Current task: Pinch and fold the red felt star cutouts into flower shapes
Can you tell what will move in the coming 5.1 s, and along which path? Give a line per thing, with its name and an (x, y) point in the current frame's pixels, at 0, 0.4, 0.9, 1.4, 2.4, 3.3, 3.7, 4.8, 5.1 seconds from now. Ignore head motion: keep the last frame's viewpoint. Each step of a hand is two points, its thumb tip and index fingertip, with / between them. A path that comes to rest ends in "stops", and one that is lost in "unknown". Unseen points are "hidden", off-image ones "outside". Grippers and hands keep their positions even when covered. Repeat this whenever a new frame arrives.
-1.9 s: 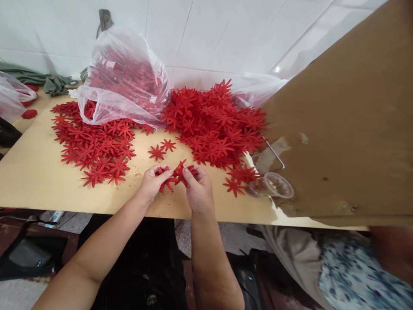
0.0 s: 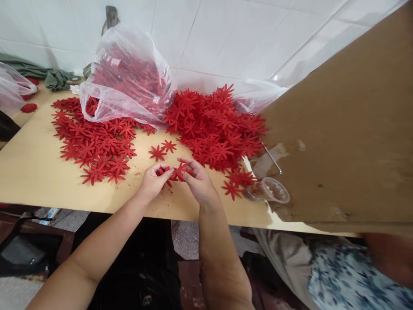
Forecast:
left hand: (177, 172)/(173, 172) (179, 174)/(174, 173) (172, 167)/(165, 168) (168, 172)/(171, 168) (173, 170)/(172, 166) (178, 173)/(176, 171) (169, 165)/(165, 165) (176, 171)/(176, 166) (176, 175)/(177, 167)
right hand: (177, 172)/(179, 161) (178, 174)/(178, 162) (185, 175)/(186, 163) (191, 169)/(190, 176) (187, 170)/(187, 171) (180, 171)/(183, 183) (174, 178)/(174, 182) (186, 164)/(187, 166) (198, 160)/(197, 171)

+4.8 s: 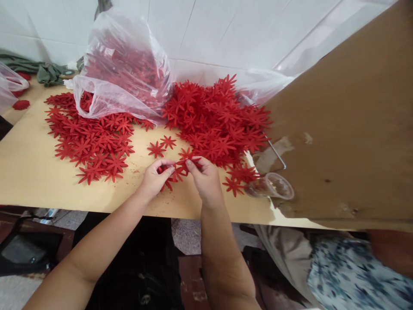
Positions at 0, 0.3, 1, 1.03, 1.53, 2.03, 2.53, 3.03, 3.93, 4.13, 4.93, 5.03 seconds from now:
left hand: (175, 168)/(175, 163) (175, 172)/(176, 163) (177, 166)/(171, 172) (175, 165)/(170, 170) (176, 167)/(176, 170) (175, 174)/(178, 164) (172, 165)/(172, 159) (176, 167)/(176, 161) (169, 163)/(166, 162) stops
right hand: (186, 161)/(186, 162) (198, 156)/(198, 168) (185, 165)/(186, 179) (188, 164)/(188, 179) (175, 169)/(173, 170) (220, 148)/(235, 140) (166, 174)/(167, 167) (176, 167)/(175, 170) (172, 171)/(171, 170) (171, 172)/(171, 174) (231, 152)/(242, 148) (232, 150)/(249, 141)

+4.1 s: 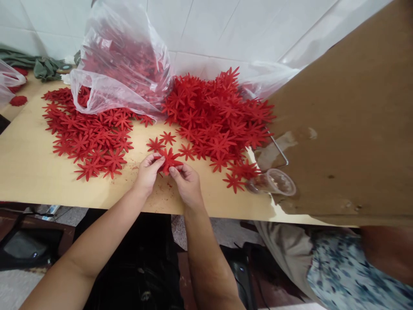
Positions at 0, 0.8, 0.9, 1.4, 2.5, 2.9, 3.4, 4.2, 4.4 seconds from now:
stack of red felt star cutouts: (169, 161) (169, 162) (168, 163) (167, 159) (173, 164) (179, 164) (176, 165) stops
left hand: (166, 158)/(163, 158) (166, 159)/(163, 159) (168, 160)/(164, 160) (163, 155)/(159, 156) (170, 160)/(165, 161) (172, 160)/(170, 158) (183, 170)/(181, 166) (174, 161)/(170, 168) (175, 161)/(173, 168)
right hand: (169, 168)/(170, 171) (230, 148)/(241, 143) (231, 146)/(249, 136) (164, 170)/(168, 165) (204, 155)/(205, 148) (176, 163)/(174, 163) (181, 161)/(179, 172) (173, 172)/(176, 158) (176, 169)/(176, 165)

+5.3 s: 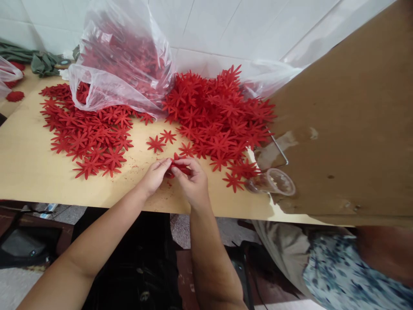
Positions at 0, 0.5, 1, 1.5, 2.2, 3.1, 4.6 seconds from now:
stack of red felt star cutouts: (177, 167) (175, 163) (171, 165) (170, 160) (174, 167) (183, 168) (194, 172)
left hand: (173, 159)/(175, 166) (179, 166)/(180, 163) (167, 155)/(169, 162) (173, 162)/(172, 164) (174, 157)/(175, 167) (179, 165)/(177, 157) (167, 155)/(164, 161)
right hand: (174, 167)/(176, 164) (178, 163)/(180, 164) (176, 161)/(178, 163) (242, 139)/(243, 138) (174, 168)/(174, 162) (183, 161)/(180, 167) (202, 160)/(197, 168)

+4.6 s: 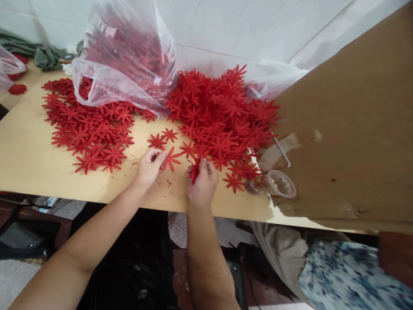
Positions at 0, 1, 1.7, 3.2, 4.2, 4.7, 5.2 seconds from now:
left hand: (168, 153)/(164, 159) (201, 148)/(200, 148) (193, 145)/(192, 145) (197, 165)/(195, 161) (178, 145)/(176, 143) (186, 152)/(182, 153) (180, 155)/(185, 151)
right hand: (203, 159)/(198, 167) (194, 159)/(195, 159) (202, 158)/(192, 166) (204, 158)/(190, 161) (187, 162)/(185, 168) (201, 160)/(194, 170) (199, 161)/(192, 167)

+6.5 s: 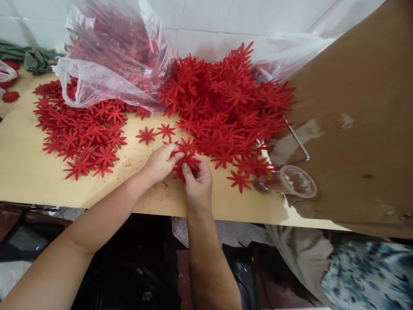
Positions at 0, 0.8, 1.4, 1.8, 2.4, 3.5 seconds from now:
stack of red felt star cutouts: (187, 164) (187, 165) (185, 163) (186, 164) (188, 162) (305, 125)
left hand: (182, 154)/(176, 159) (187, 155)/(183, 159) (183, 151)/(181, 153) (178, 146)/(178, 145) (191, 154)/(201, 152) (190, 162)/(196, 161)
right hand: (184, 164)/(186, 159) (187, 161)/(182, 164) (184, 162)/(183, 171) (186, 162)/(186, 161) (184, 157)/(188, 159) (297, 124)/(295, 117)

